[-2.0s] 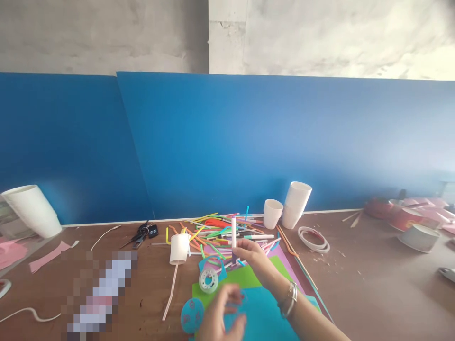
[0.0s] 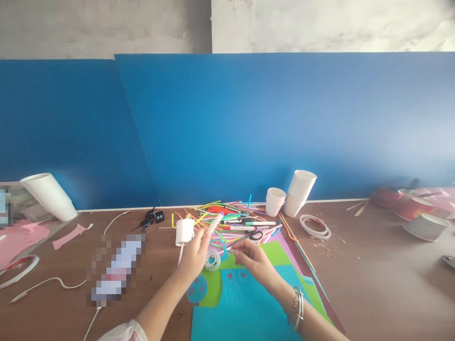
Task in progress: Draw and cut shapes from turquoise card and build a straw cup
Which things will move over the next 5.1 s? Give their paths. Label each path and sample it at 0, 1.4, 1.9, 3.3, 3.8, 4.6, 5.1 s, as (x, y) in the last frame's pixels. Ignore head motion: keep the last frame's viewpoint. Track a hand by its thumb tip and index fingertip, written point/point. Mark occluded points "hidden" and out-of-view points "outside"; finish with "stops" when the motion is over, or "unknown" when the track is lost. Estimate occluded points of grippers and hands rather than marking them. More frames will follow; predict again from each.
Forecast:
white marker with purple cap: (213, 227) (230, 237) hidden hidden hidden hidden hidden
turquoise card sheet: (245, 308) (245, 308) (245, 308) hidden hidden (262, 301) (252, 305)
left hand: (212, 235)/(214, 240) (218, 244)/(224, 238) (195, 227)/(198, 224) unknown
right hand: (234, 251)/(232, 251) (232, 242)/(228, 234) (249, 227)/(242, 225) (255, 230)/(247, 225) (265, 232)/(259, 226) (260, 220)/(255, 217) (239, 245)/(243, 241)

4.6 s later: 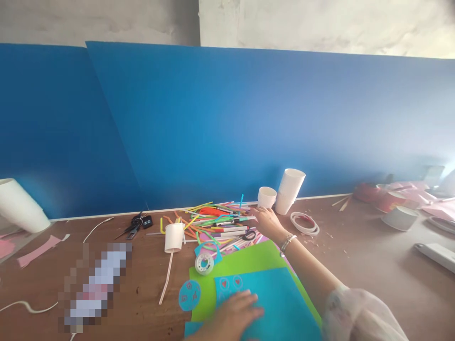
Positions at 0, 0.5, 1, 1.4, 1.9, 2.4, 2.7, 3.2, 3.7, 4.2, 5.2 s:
white marker with purple cap: hidden hidden hidden hidden hidden hidden hidden hidden hidden (229, 234) (258, 285)
white marker with light blue cap: hidden (241, 245) (242, 248) (256, 268) (254, 277) (248, 280) (244, 290) (242, 310) (204, 225) (197, 240) (202, 237)
left hand: (254, 328)/(261, 303) (225, 264)/(231, 255) (229, 263)/(234, 257) (220, 301)/(228, 302) (215, 302)/(222, 283) (220, 301)/(220, 273) (221, 308)/(224, 279) (236, 320)/(234, 275) (194, 235)/(198, 231) (224, 244)/(226, 235) (222, 317)/(226, 311)
right hand: (252, 219)/(247, 217) (232, 249)/(235, 244) (231, 242)/(233, 259) (246, 254)/(246, 268) (238, 273)/(248, 280) (235, 273)/(246, 281) (228, 283)/(239, 292) (223, 311)/(232, 314) (234, 231)/(230, 233) (233, 235)/(229, 235) (243, 279)/(253, 285)

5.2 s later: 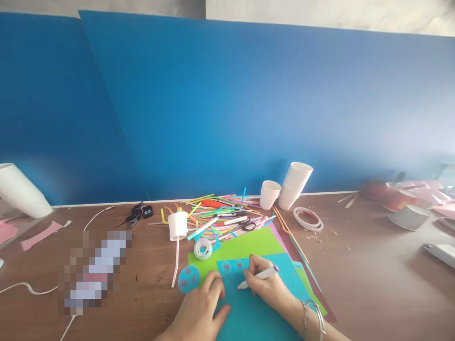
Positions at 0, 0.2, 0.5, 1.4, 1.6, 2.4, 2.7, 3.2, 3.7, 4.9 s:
white marker with purple cap: (259, 278) (258, 278) (257, 279) (258, 276) (258, 278) (248, 281) stops
left hand: (221, 307)/(225, 301) (222, 306)/(225, 302) (222, 306)/(225, 302) (222, 305)/(225, 302) (221, 305)/(224, 300) (219, 307)/(222, 290) stops
right hand: (243, 272)/(253, 278) (244, 273)/(252, 279) (243, 274)/(251, 279) (245, 271)/(253, 277) (245, 275)/(254, 279) (235, 278)/(243, 284) (233, 274)/(241, 280) stops

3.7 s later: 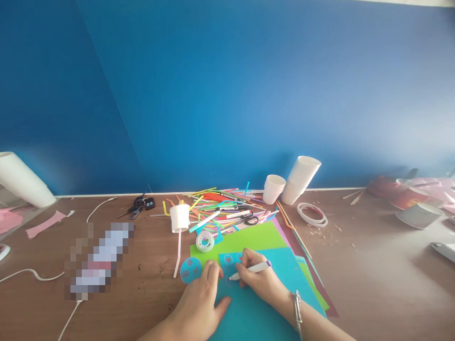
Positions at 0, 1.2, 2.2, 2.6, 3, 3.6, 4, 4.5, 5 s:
white marker with purple cap: (250, 271) (250, 272) (261, 274) stops
right hand: (237, 266)/(245, 273) (236, 267)/(244, 274) (246, 268)/(254, 275) (245, 267)/(253, 275) (243, 263)/(252, 271) (245, 263)/(254, 271) (247, 267)/(255, 274) (245, 263)/(253, 271) (245, 264)/(253, 272)

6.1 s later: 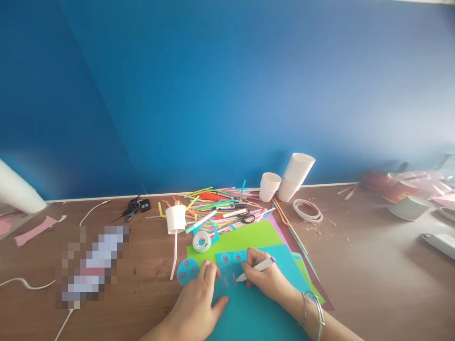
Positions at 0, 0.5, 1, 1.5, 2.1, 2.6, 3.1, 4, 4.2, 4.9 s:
white marker with purple cap: (255, 269) (255, 266) (256, 268) (256, 267) (247, 267) (245, 273) (244, 268) (247, 272) (246, 268) (263, 254)
left hand: (218, 297)/(220, 281) (218, 298)/(220, 283) (217, 297)/(220, 283) (217, 297)/(220, 282) (218, 298)/(221, 281) (218, 298)/(221, 282) (218, 298)/(220, 281) (218, 298)/(220, 282) (218, 298)/(220, 281) (220, 280)/(222, 253)
right hand: (243, 265)/(250, 272) (239, 258)/(249, 267) (244, 264)/(251, 270) (240, 260)/(249, 267) (235, 262)/(244, 267) (235, 270)/(242, 275) (233, 264)/(240, 270) (237, 270)/(244, 274) (235, 266)/(242, 271) (247, 244)/(256, 255)

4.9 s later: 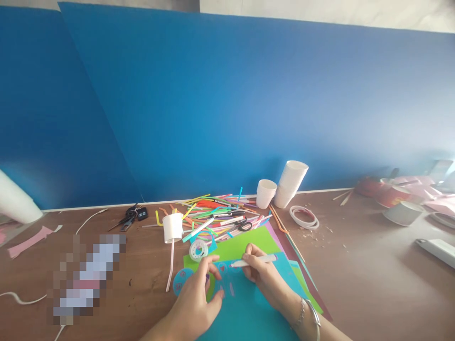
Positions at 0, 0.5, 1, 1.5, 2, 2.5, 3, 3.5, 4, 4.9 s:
white marker with purple cap: (254, 261) (260, 276) (266, 302) (196, 235) (194, 244) (182, 250) stops
turquoise card sheet: (249, 301) (249, 301) (249, 301) (249, 301) (249, 301) (268, 290) (263, 267) (219, 205) (230, 207) (230, 204)
black-handled scissors: (242, 226) (242, 226) (242, 226) (240, 226) (246, 224) (258, 215) (287, 211) (236, 272) (227, 259) (228, 259)
left hand: (217, 290)/(219, 261) (229, 285)/(231, 247) (229, 306)/(225, 241) (181, 245)/(185, 241) (180, 248)/(183, 247) (240, 285)/(240, 262) (221, 240)/(218, 237) (202, 223)/(197, 221) (208, 227)/(204, 226) (209, 227)/(206, 227)
right hand: (243, 252)/(252, 263) (236, 267)/(246, 273) (234, 300)/(244, 299) (248, 226)/(239, 227) (253, 225)/(243, 225) (268, 221)/(255, 212) (279, 216)/(277, 200) (234, 288)/(235, 287) (217, 266)/(221, 264) (219, 265)/(222, 264)

